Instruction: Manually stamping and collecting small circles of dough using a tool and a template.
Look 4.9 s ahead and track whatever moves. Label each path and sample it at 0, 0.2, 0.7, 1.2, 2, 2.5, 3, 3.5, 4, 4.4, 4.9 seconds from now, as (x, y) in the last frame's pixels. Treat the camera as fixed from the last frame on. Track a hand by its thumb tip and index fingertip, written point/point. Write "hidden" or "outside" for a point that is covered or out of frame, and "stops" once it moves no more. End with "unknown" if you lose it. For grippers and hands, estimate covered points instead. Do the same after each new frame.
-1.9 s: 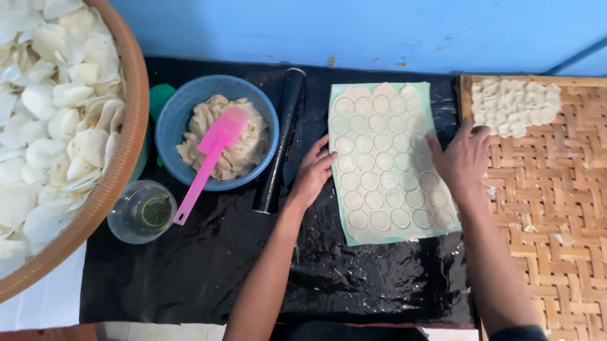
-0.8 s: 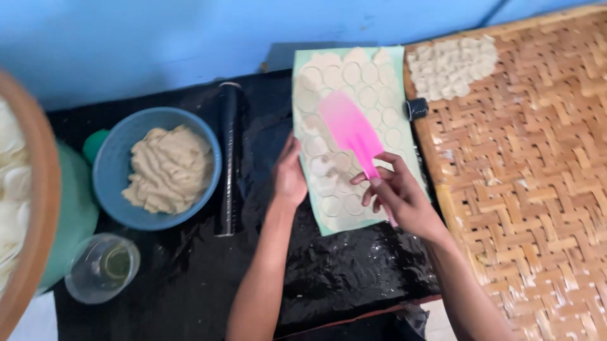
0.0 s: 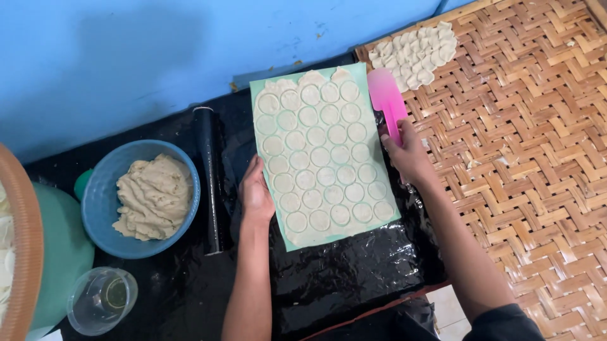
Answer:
pink spatula: (390, 109) (393, 109) (357, 141) (337, 146) (334, 142) (336, 144) (327, 150) (411, 141) (449, 121) (454, 120) (401, 137)
green sheet with stamped dough: (322, 156) (320, 151) (336, 163) (339, 165) (338, 167) (337, 168) (339, 170) (335, 176) stops
small dough circle: (267, 125) (267, 121) (291, 126) (294, 130) (292, 131) (291, 132) (293, 134) (391, 110) (430, 94) (423, 100) hidden
small dough circle: (269, 104) (269, 100) (296, 106) (298, 111) (296, 112) (296, 112) (297, 115) (296, 123) stops
small dough circle: (290, 99) (290, 96) (316, 106) (317, 110) (316, 111) (316, 112) (317, 116) (317, 122) stops
small dough circle: (310, 95) (310, 90) (323, 100) (335, 109) (334, 112) (334, 111) (336, 114) (334, 120) stops
small dough circle: (308, 117) (308, 112) hidden hidden hidden hidden hidden (329, 138) stops
small dough circle: (330, 92) (330, 88) (351, 106) (352, 110) (351, 111) (351, 112) (353, 114) (351, 121) stops
small dough circle: (349, 91) (350, 87) (369, 108) (368, 111) (368, 113) (368, 113) (370, 115) (368, 121) stops
small dough circle: (351, 113) (351, 108) (359, 120) (367, 131) (366, 133) (366, 134) (368, 135) (367, 140) stops
left hand: (258, 158)/(269, 145) (259, 154)/(270, 142) (272, 158)/(282, 141) (276, 163)/(286, 145) (275, 164)/(286, 144) (274, 165)/(284, 145) (275, 166)/(284, 149) (276, 169)/(287, 153) stops
right hand: (384, 136)/(388, 129) (386, 132)/(383, 127) (366, 162)/(366, 159) (344, 169)/(342, 161) (342, 160)/(347, 164) (344, 162)/(345, 156) (342, 164)/(344, 175) (418, 162)/(410, 167) (452, 135)/(444, 140) (456, 135)/(455, 136) (409, 159)/(412, 151)

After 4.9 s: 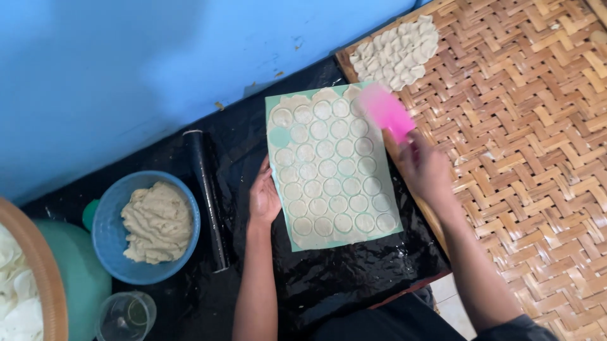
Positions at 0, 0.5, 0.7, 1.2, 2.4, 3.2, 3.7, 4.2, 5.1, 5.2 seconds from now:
pink spatula: (396, 119) (330, 139) (328, 140) (325, 139) (399, 120) (453, 93) (442, 98) (345, 136) (339, 134) (339, 134)
small dough circle: (283, 117) (283, 117) (283, 118) (283, 117) (376, 89) (428, 65) hidden hidden hidden hidden
right hand: (405, 146)/(408, 135) (341, 160)/(341, 150) (339, 160)/(338, 150) (333, 158)/(335, 156) (402, 145)/(398, 147) (452, 112)/(446, 120) (440, 126)/(446, 119) (353, 157)/(357, 147) stops

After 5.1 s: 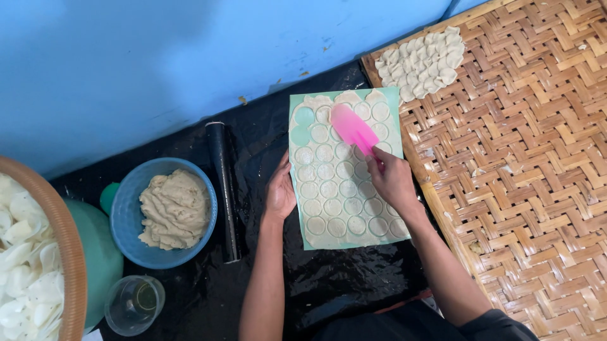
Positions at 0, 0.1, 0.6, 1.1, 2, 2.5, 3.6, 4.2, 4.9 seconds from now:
pink spatula: (361, 136) (361, 136) (361, 139) (409, 126) (360, 114) (447, 103) (494, 98) (385, 135) (379, 133)
small dough circle: (324, 115) (325, 115) (333, 118) (388, 96) (330, 94) (432, 72) (460, 68) stops
right hand: (370, 158)/(373, 149) (370, 158)/(374, 149) (372, 162)/(367, 156) (419, 154)/(408, 149) (368, 138)/(359, 139) (445, 128)/(437, 131) (490, 121)/(494, 121) (393, 159)/(395, 148) (387, 155)/(389, 149)

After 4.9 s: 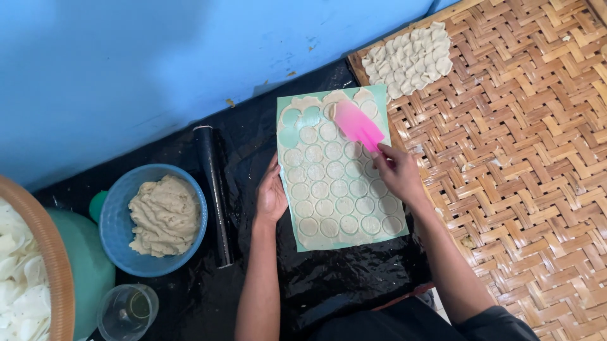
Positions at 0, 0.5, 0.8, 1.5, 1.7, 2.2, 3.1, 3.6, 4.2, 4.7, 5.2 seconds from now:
pink spatula: (366, 133) (416, 119) (478, 98) (472, 34) (476, 39) (477, 39) (367, 142) (361, 143) (386, 124) (473, 53) (475, 53)
small dough circle: (334, 111) (395, 91) (461, 67) (447, 10) (449, 19) stops
small dough circle: (328, 131) (326, 131) (325, 133) (323, 131) (324, 132) (325, 132) (325, 129) (330, 128) (360, 96) (456, 27) (449, 29)
right hand: (375, 154)/(377, 148) (418, 145)/(413, 143) (475, 118)/(474, 118) (471, 49)/(466, 62) (474, 55)/(470, 66) (476, 62)/(485, 68) (375, 160)/(378, 154) (374, 161)/(378, 154) (399, 150)/(389, 147) (472, 70)/(465, 76) (470, 69)/(467, 77)

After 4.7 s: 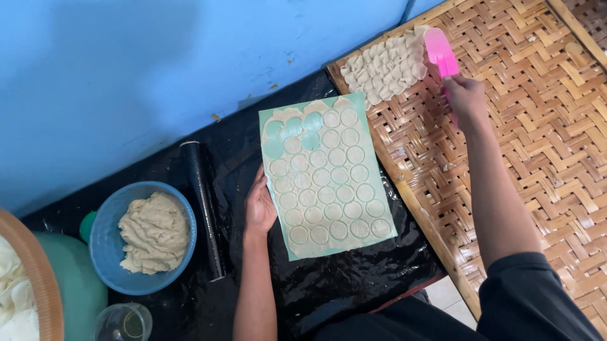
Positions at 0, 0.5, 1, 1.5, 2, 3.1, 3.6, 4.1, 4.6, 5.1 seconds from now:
pink spatula: (445, 61) (447, 61) (416, 79) (372, 139) (367, 137) (454, 66) (450, 70) (398, 107) (388, 133) (383, 136)
small dough circle: (331, 119) (331, 119) (331, 119) (330, 119) (331, 119) (433, 42) (423, 49) stops
right hand: (446, 77)/(440, 83) (444, 76)/(442, 84) (419, 104)/(420, 102) (379, 161)/(383, 151) (376, 158)/(377, 149) (453, 83)/(446, 90) (453, 87)/(451, 93) (405, 128)/(407, 124) (395, 153)/(397, 152) (392, 155)/(393, 153)

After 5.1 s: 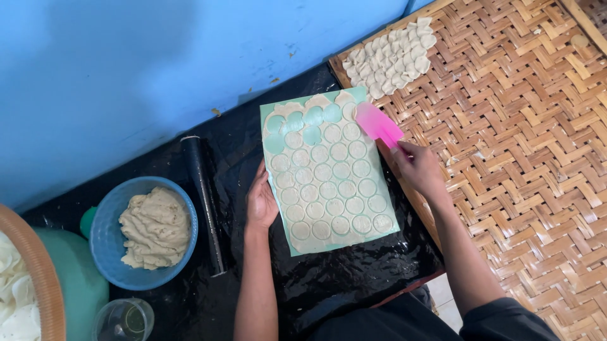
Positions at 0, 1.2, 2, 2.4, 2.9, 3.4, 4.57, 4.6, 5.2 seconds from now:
pink spatula: (386, 131) (457, 69) (396, 130) (394, 148) (389, 147) (401, 138) (469, 84) (469, 84) (381, 147)
small dough circle: (352, 112) (424, 63) (424, 63) (424, 63) (424, 63) (424, 63) hidden hidden hidden
small dough circle: (352, 132) (355, 131) (352, 131) (351, 130) (354, 132) (379, 109) (433, 62) stops
right hand: (395, 150)/(396, 148) (455, 87)/(450, 96) (406, 153)/(409, 145) (401, 167)/(407, 160) (396, 167)/(399, 164) (411, 161)/(404, 159) (467, 106)/(472, 105) (468, 107)/(473, 105) (391, 166)/(394, 157)

